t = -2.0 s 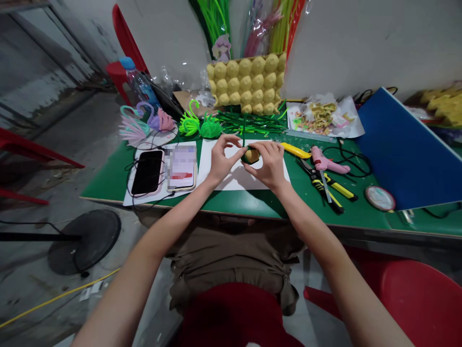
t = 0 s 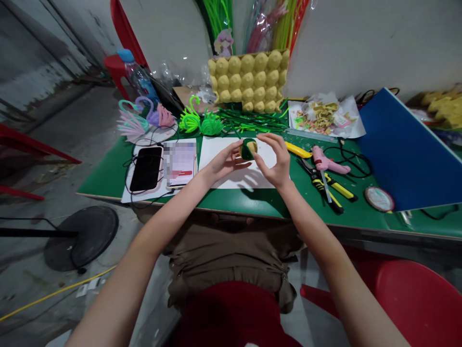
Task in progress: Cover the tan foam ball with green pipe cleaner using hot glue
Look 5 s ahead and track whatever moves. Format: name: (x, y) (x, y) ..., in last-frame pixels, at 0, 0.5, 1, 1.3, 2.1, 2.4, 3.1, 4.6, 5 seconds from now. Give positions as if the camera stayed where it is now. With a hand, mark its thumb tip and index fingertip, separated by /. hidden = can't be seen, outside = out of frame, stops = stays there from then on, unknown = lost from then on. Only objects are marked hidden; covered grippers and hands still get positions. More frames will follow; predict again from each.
tan ball wrapped with green pipe cleaner: (248, 149) (251, 142) (249, 144) (249, 146) (248, 150) (248, 150) (249, 154) (252, 145) (248, 139)
left hand: (245, 139)/(251, 148) (240, 128)/(253, 145) (240, 130)/(251, 147) (243, 134)/(249, 144) (245, 140)/(244, 146) (252, 141)/(243, 146) (258, 165)/(251, 150) (256, 156)/(247, 136) (252, 152)/(241, 128)
right hand: (252, 154)/(252, 141) (248, 155)/(254, 142) (250, 154)/(253, 143) (249, 155)/(251, 142) (248, 155)/(246, 142) (247, 156)/(247, 143) (254, 149)/(254, 152) (257, 150)/(254, 152) (315, 148)/(307, 135)

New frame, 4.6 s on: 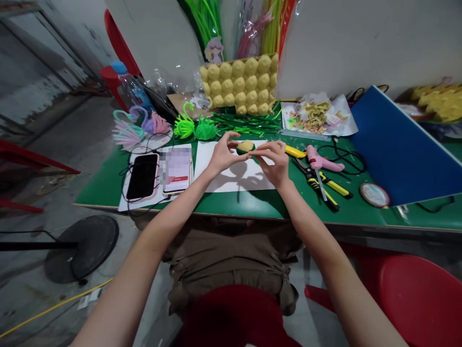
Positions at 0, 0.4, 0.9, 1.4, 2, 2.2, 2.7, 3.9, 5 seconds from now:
tan ball wrapped with green pipe cleaner: (245, 147) (242, 142) (245, 145) (243, 143) (239, 140) (239, 141) (240, 141) (244, 145) (248, 150)
pink hot glue gun: (319, 161) (319, 161) (317, 159) (349, 134) (284, 150) (281, 150) hidden (289, 148) (287, 148)
left hand: (251, 159)/(240, 139) (246, 155)/(234, 131) (248, 160)/(238, 131) (247, 156)/(235, 129) (243, 152)/(230, 129) (243, 153)/(230, 130) (244, 153)/(231, 130) (246, 157)/(238, 133) (248, 162)/(246, 138)
right hand: (251, 153)/(248, 154) (307, 148)/(299, 135) (325, 168)/(319, 163) (331, 146)/(334, 147) (279, 159)/(271, 157) (276, 161)/(273, 163) unknown

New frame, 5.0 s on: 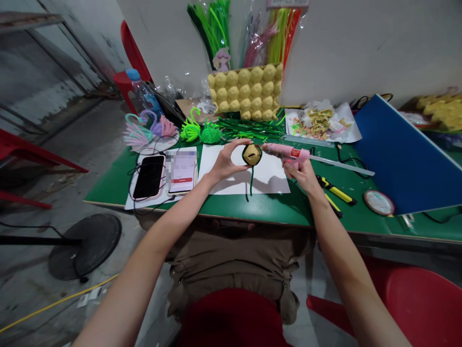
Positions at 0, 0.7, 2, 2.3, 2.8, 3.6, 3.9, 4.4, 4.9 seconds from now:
tan ball wrapped with green pipe cleaner: (252, 154) (243, 143) (240, 142) (242, 144) (242, 150) (247, 150) (249, 150) stops
pink hot glue gun: (289, 153) (287, 159) (317, 167) (325, 169) stops
left hand: (252, 166)/(250, 143) (247, 155)/(236, 134) (246, 154)/(234, 135) (246, 155)/(235, 136) (247, 159)/(236, 141) (252, 162)/(242, 140) (252, 164)/(243, 140) (251, 167)/(244, 141) (252, 169)/(245, 142)

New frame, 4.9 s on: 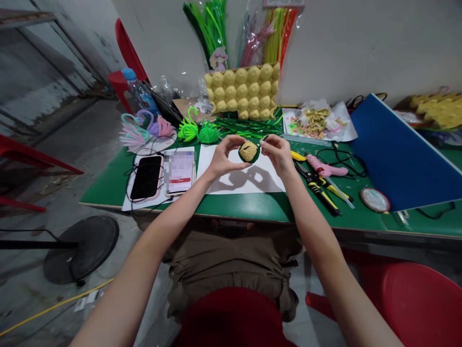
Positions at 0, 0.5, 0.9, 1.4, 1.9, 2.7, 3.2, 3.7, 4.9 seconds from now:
tan ball wrapped with green pipe cleaner: (249, 151) (251, 155) (252, 157) (252, 159) (252, 160) (252, 159) (252, 161) (249, 154) (250, 155)
left hand: (250, 168)/(243, 142) (250, 174)/(246, 145) (250, 176)/(246, 146) (251, 177)/(247, 147) (251, 177)/(248, 148) (251, 175)/(252, 145) (252, 176)/(254, 149) (250, 167)/(249, 144) (248, 164)/(252, 147)
right hand: (259, 143)/(264, 145) (260, 145)/(263, 146) (259, 146)/(260, 146) (258, 148)/(259, 147) (256, 148)/(257, 148) (256, 149)/(258, 150) (255, 151)/(255, 152) (259, 148)/(259, 148) (256, 151)/(255, 149)

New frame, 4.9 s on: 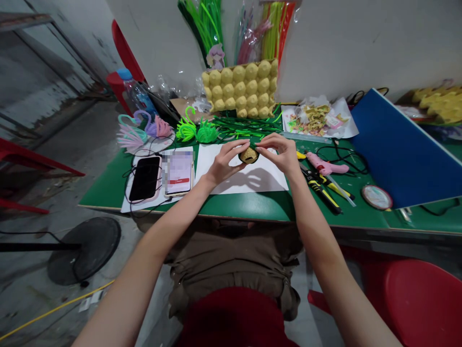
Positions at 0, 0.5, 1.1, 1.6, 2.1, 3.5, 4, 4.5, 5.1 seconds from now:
tan ball wrapped with green pipe cleaner: (248, 154) (249, 154) (248, 154) (249, 154) (248, 152) (244, 147) stops
left hand: (247, 163)/(250, 145) (247, 164)/(251, 145) (247, 162)/(250, 145) (246, 164)/(251, 145) (249, 162)/(247, 142) (248, 158)/(241, 136) stops

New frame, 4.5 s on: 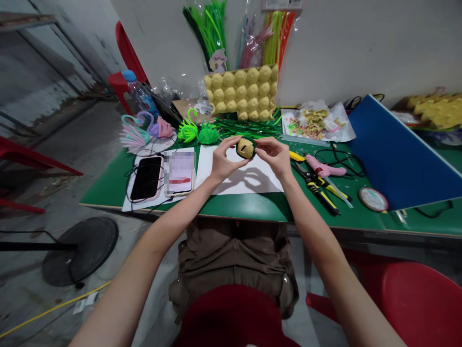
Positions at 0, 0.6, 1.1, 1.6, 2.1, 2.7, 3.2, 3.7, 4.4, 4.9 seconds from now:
tan ball wrapped with green pipe cleaner: (245, 148) (244, 147) (245, 146) (244, 146) (250, 153) (251, 157) (251, 159) (248, 152) stops
left hand: (250, 159)/(242, 139) (251, 158)/(241, 139) (250, 157)/(239, 135) (250, 158)/(240, 136) (250, 163)/(248, 144) (252, 166)/(250, 149) (252, 168)/(249, 151) (251, 162)/(242, 143) stops
right hand: (254, 151)/(253, 145) (252, 153)/(251, 143) (252, 153)/(252, 140) (253, 154)/(253, 142) (261, 147)/(256, 147) (260, 149)/(255, 151) (260, 150)/(254, 153) (265, 147)/(261, 149) (257, 151)/(257, 146) (257, 151)/(257, 146)

